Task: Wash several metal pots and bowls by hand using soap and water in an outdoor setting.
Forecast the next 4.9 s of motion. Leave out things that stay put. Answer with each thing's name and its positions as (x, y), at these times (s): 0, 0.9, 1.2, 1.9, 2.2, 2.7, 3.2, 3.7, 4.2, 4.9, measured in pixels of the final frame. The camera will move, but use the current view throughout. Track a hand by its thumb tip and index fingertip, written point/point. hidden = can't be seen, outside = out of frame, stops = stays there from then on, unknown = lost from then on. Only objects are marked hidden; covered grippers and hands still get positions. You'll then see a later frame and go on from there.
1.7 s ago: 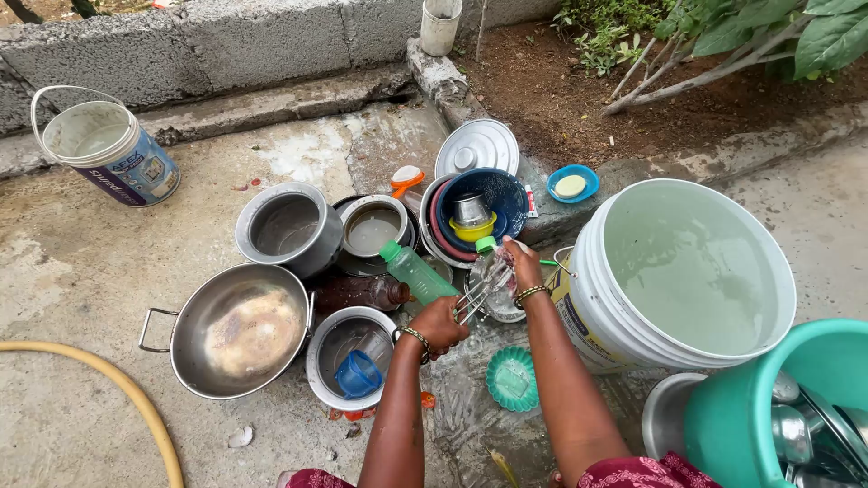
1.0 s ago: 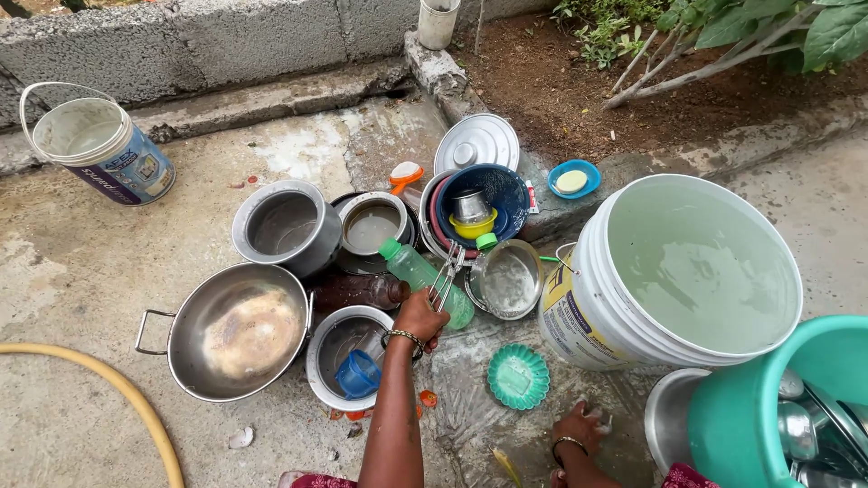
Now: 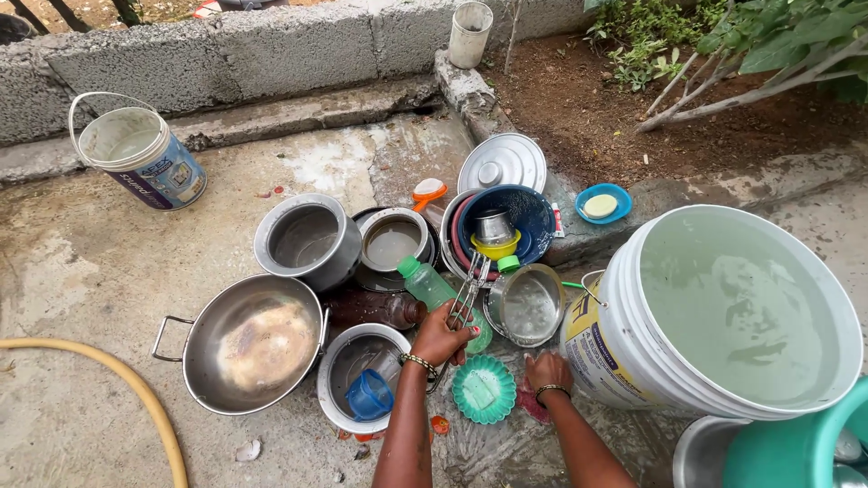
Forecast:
metal wire tongs: (467, 296) (481, 316) (484, 315) (464, 305) (473, 317) (450, 347) (450, 337) (477, 329) (486, 320) (492, 341)
dark steel wool scrubber: hidden hidden (502, 287) (466, 298) (476, 286) hidden hidden hidden hidden hidden
left hand: (477, 332)/(468, 316) (473, 340)/(471, 332) (475, 338)/(472, 329) (471, 319)/(462, 309) (471, 332)/(468, 310) (468, 330)/(468, 325) (466, 320)/(465, 318) (472, 332)/(474, 322) (498, 345)/(490, 343) (509, 357)/(498, 344)
right hand: (524, 360)/(540, 360) (480, 287)/(486, 291) (491, 269)/(491, 279) (454, 297)/(446, 297) (475, 289)/(470, 290) (472, 297)/(470, 293) (470, 287)/(470, 286) (486, 271)/(483, 272) (512, 248)/(479, 268) (480, 287)/(490, 286)

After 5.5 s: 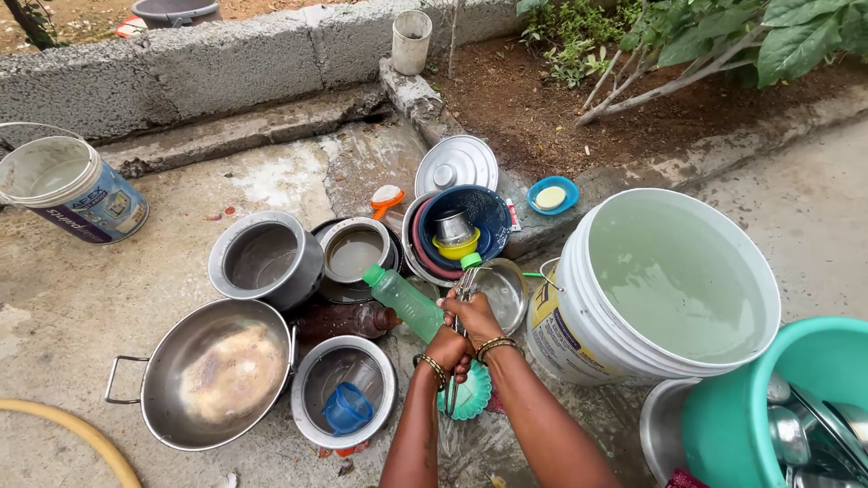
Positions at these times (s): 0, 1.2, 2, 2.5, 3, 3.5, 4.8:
metal wire tongs: (457, 332) (461, 304) (436, 320) (424, 302) (419, 304) (417, 310) (451, 323)
red scrub pad: (495, 401) (495, 401) (500, 388) (442, 315) (467, 319) (451, 349) (493, 283)
left hand: (473, 351)/(465, 335) (464, 329)/(454, 326) (429, 283)/(429, 280) (396, 277)/(420, 294) (354, 276)/(394, 289) (364, 266)/(401, 275) (441, 337)/(432, 328)
right hand: (440, 301)/(448, 298) (466, 274)/(455, 291) (498, 404)/(493, 376) (446, 297)/(436, 294) (459, 300)/(457, 317) (437, 338)/(435, 348) (493, 265)/(479, 273)

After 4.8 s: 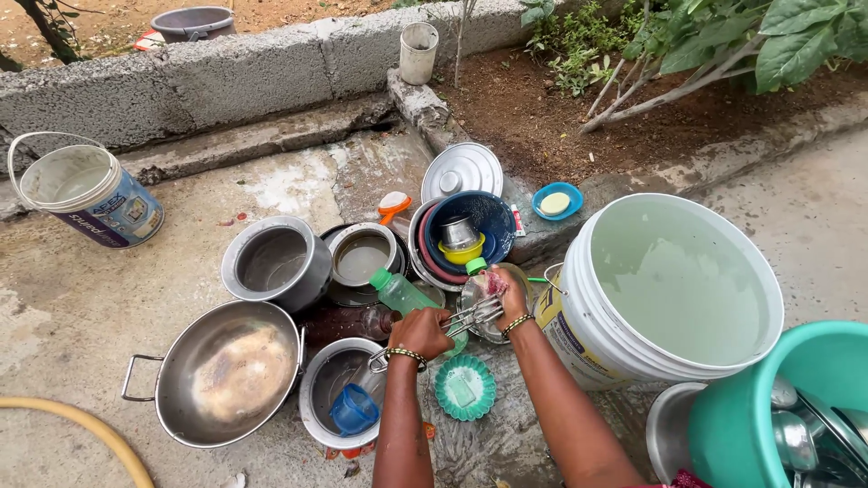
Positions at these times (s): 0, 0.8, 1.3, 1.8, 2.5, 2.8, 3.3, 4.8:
metal wire tongs: (454, 325) (479, 276) (509, 249) (515, 255) (536, 241) hidden hidden (853, 453)
red scrub pad: (495, 285) (460, 417) (460, 417) (460, 417) (460, 417) hidden hidden hidden
left hand: (444, 339)/(435, 330) (491, 294)/(494, 266) (515, 269)/(518, 260) (515, 280)/(525, 266) (504, 253)/(494, 259) (603, 257)/(608, 259) (594, 256)/(598, 227) (559, 247)/(569, 242)
right hand: (495, 267)/(481, 275) (645, 222)/(635, 225) (580, 195)/(572, 198) (538, 221)/(526, 222) (596, 194)/(593, 208) (642, 248)/(645, 239) (606, 255)/(608, 250) outside

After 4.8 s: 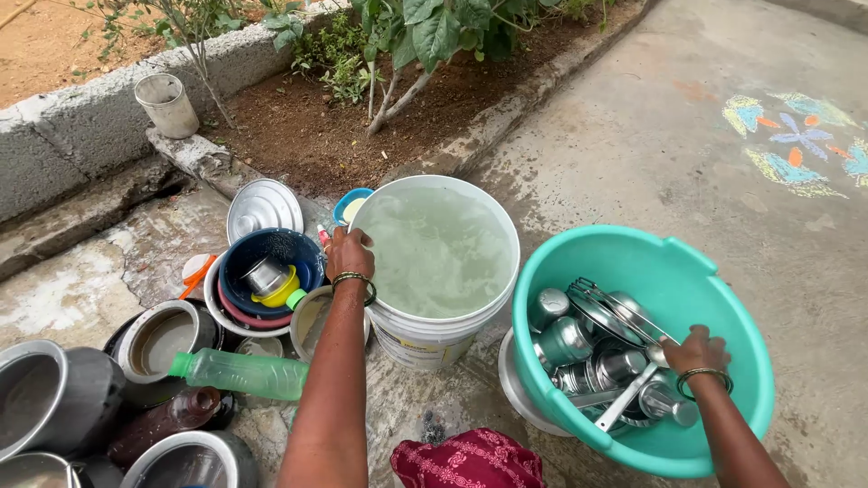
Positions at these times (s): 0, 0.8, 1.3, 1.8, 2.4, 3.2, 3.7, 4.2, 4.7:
metal wire tongs: (624, 316) (557, 316) stops
red scrub pad: hidden (336, 441) (326, 442) (316, 442) (346, 415) hidden hidden hidden hidden
flat-bottomed steel bowl: (320, 323) (332, 333) (342, 343) (305, 349) (238, 320) (273, 373) (266, 364) (264, 363) (278, 336)
left hand: (360, 250)/(367, 242) (331, 367)/(333, 352) (347, 373)/(343, 373) (311, 395)/(318, 378) (202, 325)/(211, 326) (224, 351)/(263, 367) (230, 337)/(268, 333) (226, 324)/(272, 325) (242, 332)/(276, 350)
right hand: (662, 331)/(681, 323) (357, 475)/(329, 465) (338, 465)/(332, 453) (330, 448)/(316, 421) (347, 420)/(342, 408) (238, 336)/(238, 326) (266, 338)/(263, 325) (259, 340)/(262, 331) (268, 346)/(267, 327)

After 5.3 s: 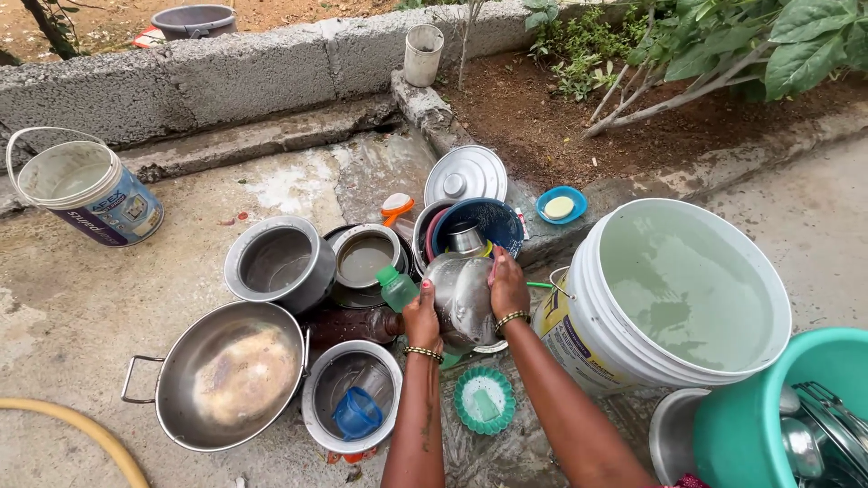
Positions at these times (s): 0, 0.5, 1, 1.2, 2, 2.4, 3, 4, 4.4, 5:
red scrub pad: (494, 264) (509, 258) (479, 340) (456, 341) (502, 283) (483, 312) (453, 359) (457, 370) hidden hidden
flat-bottomed steel bowl: (462, 298) (479, 310) (471, 303) (471, 301) (464, 306) (473, 295) (469, 309) (477, 314) (472, 320) (482, 317)
left hand: (426, 281)/(439, 286) (434, 273)/(438, 288) (436, 303)/(428, 283) (436, 299)/(436, 281) (428, 291)/(437, 261) (437, 289)/(437, 264) (434, 292)/(444, 268) (443, 301)/(455, 275) (440, 302)/(450, 279) (438, 309)/(443, 284)
right hand: (492, 261)/(483, 257) (487, 264)/(492, 265) (484, 342)/(476, 336) (462, 347)/(454, 343) (480, 318)/(465, 309) (459, 316)/(457, 287) (461, 359)/(443, 333) (465, 358)/(461, 345) (484, 352)/(475, 339) (460, 327)/(451, 305)

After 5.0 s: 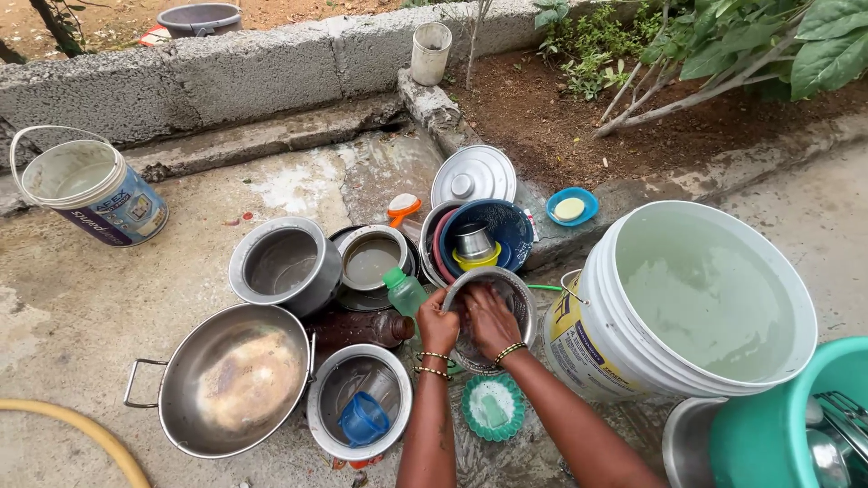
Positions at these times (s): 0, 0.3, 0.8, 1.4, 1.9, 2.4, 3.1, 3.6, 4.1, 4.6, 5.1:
red scrub pad: hidden hidden (470, 365) (498, 392) (497, 427) stops
flat-bottomed steel bowl: (488, 317) (485, 318) (477, 314) (457, 315) (468, 290) (503, 299) (492, 300) (505, 291) (505, 278) (496, 275) (468, 295)
left hand: (443, 309)/(449, 283) (443, 308)/(449, 284) (449, 307)/(454, 291) (429, 303)/(428, 281) (436, 267)/(419, 268) (474, 264)/(462, 261) (488, 272)/(485, 265) (486, 266)/(490, 262) (490, 258)/(492, 248) (459, 269)/(461, 266) (431, 264)/(434, 253)
right hand: (465, 327)/(456, 305) (464, 327)/(461, 309) (461, 364)/(457, 350) (493, 388)/(491, 373) (631, 231)/(628, 228) (606, 223)/(580, 226) (664, 219)/(650, 219) (655, 216)/(652, 217) (570, 210)/(555, 213) (644, 205)/(626, 208) (480, 313)/(477, 304)

